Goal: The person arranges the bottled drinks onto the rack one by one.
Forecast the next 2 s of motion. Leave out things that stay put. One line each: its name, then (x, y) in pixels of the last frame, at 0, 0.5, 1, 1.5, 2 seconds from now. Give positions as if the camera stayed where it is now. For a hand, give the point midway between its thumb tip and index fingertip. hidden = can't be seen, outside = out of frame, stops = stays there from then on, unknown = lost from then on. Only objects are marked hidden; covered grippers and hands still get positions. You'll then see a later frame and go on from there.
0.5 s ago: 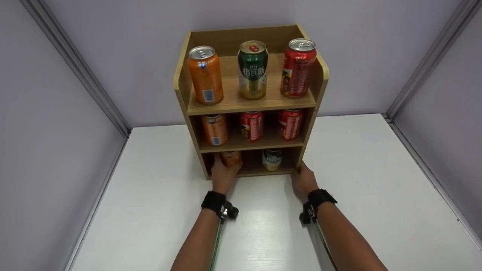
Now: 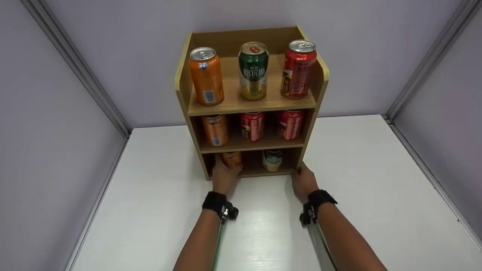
left hand: (231, 155) (233, 156) (233, 157) (223, 172) (198, 204)

